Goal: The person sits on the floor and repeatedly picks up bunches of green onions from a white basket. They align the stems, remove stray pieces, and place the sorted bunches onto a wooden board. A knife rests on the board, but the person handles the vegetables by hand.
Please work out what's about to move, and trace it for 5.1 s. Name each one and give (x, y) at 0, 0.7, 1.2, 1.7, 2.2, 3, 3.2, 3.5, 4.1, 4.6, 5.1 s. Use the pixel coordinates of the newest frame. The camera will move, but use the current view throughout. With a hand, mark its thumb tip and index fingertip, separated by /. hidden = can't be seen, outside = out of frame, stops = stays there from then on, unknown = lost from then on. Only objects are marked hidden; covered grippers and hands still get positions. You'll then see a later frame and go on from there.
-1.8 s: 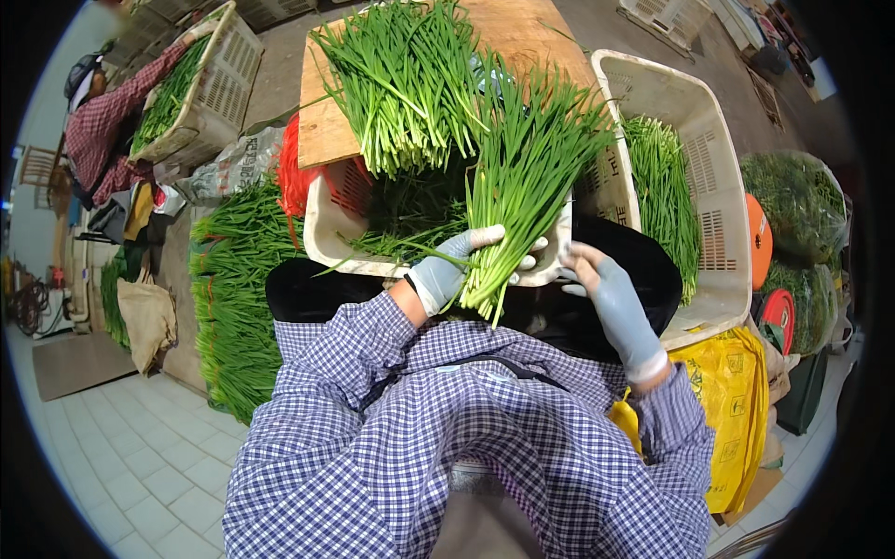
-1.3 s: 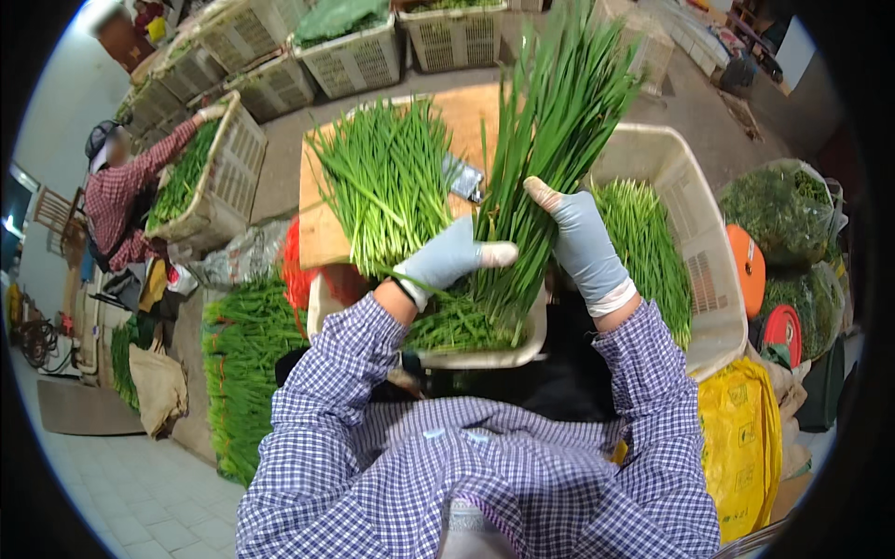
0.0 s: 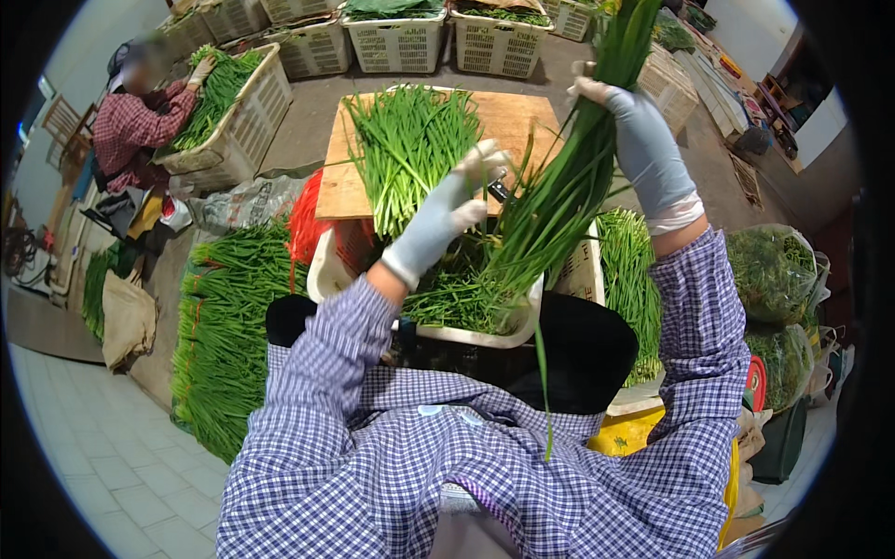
handful of green onions: (580, 161) (542, 165) (427, 181) (249, 300) (242, 388) (266, 429) (273, 425) (293, 451) (306, 473) (322, 456) (285, 243)
left hand: (489, 205)/(487, 151) (243, 183)/(225, 155) (466, 201)/(441, 148) (231, 312)/(252, 321) (312, 438)/(328, 460) (292, 511)/(305, 514) (281, 506)/(301, 522) (254, 534)/(268, 530) (279, 543)/(286, 533) (269, 522)/(293, 526) (133, 231)/(111, 207)
right hand: (581, 82)/(569, 80) (518, 105)/(513, 102) (386, 139)/(381, 131) (498, 282)/(505, 226) (399, 305)/(393, 274) (378, 315)/(371, 294) (382, 305)/(383, 305) (462, 272)/(469, 275) (419, 296)/(429, 301) (439, 300)/(416, 302) (492, 284)/(494, 279)

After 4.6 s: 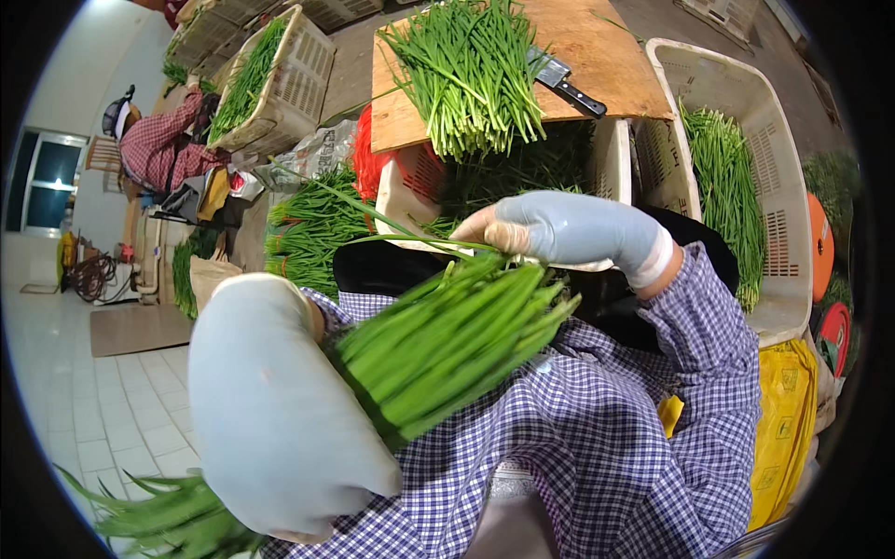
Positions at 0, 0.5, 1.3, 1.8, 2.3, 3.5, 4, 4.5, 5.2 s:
handful of green onions: (343, 412) (263, 188) (278, 149) (281, 158) (342, 154) (359, 170) (336, 171) (340, 176) (334, 186)
left hand: (278, 479)/(302, 485) (113, 227)/(90, 216) (240, 106)/(243, 62) (216, 126)/(225, 81) (249, 146)/(248, 113) (229, 175)/(226, 138) (198, 208)/(194, 179) (224, 184)/(219, 153) (235, 212)/(214, 179)
right hand: (494, 223)/(477, 226) (570, 200)/(573, 194) (546, 186)/(535, 180) (549, 160)/(545, 175) (502, 171)/(537, 114) (504, 162)/(500, 135) (575, 128)/(559, 133) (594, 142)/(591, 148) (587, 132)/(566, 137)

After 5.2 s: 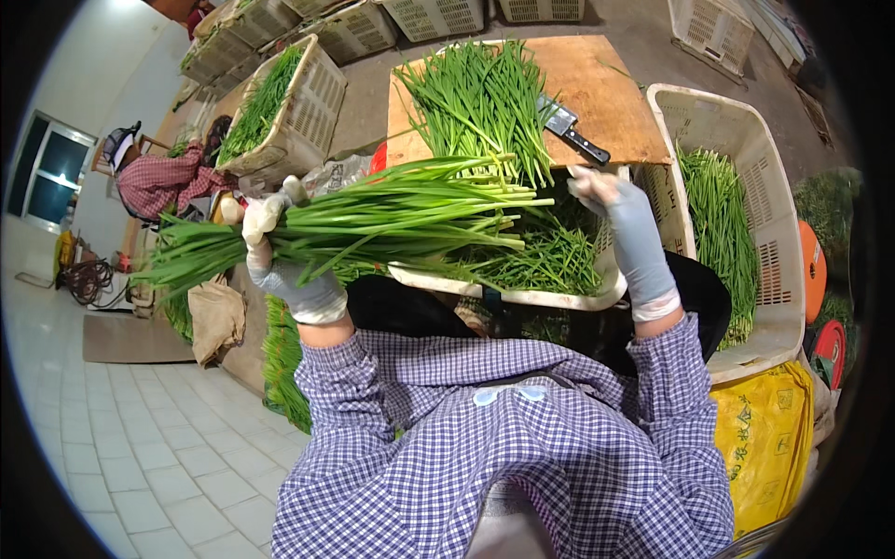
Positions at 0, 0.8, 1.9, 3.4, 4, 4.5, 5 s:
handful of green onions: (357, 224) (366, 216) (410, 132) hidden hidden hidden hidden
large bundle of green onions: (478, 109) (478, 109) (478, 109) (477, 131) (479, 145) (465, 73) (454, 61)
left hand: (258, 240)/(239, 205) (269, 219)/(269, 199) (433, 138)/(422, 100) (492, 147)/(487, 139) (495, 185)/(494, 176) (492, 136)/(483, 109) (481, 113)/(478, 85)
right hand: (590, 177)/(570, 182) (523, 206)/(514, 210) (443, 218)/(449, 170) (491, 151)/(487, 157) (495, 172)/(489, 195) (483, 140)/(476, 96) (469, 103)/(487, 85)

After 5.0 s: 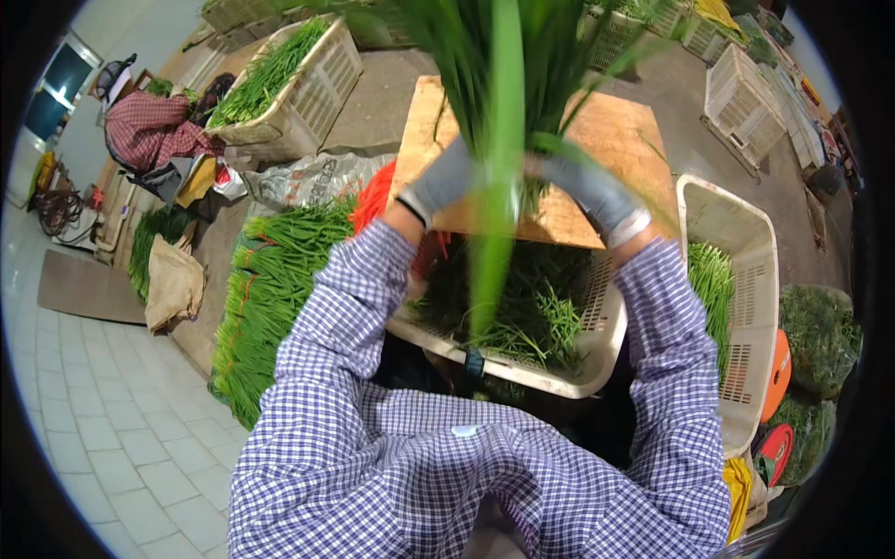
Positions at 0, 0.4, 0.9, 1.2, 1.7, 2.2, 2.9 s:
large bundle of green onions: (503, 98) (504, 165) (503, 168) (503, 163) (499, 163) (502, 158) (505, 170)
small bunch of green onions: hidden hidden hidden hidden (554, 192) (757, 90) (634, 174)
left hand: (522, 175)/(524, 138) (515, 190)/(509, 170) (544, 211)/(561, 165) (524, 222)/(541, 190) (524, 224)/(541, 188) (523, 223)/(537, 187) (473, 194)/(452, 156)
right hand: (514, 163)/(531, 138) (507, 176)/(520, 185) (537, 191)/(531, 191) (521, 243)/(523, 229) (550, 229)/(548, 228) (752, 101)/(744, 99) (543, 190)/(571, 174)

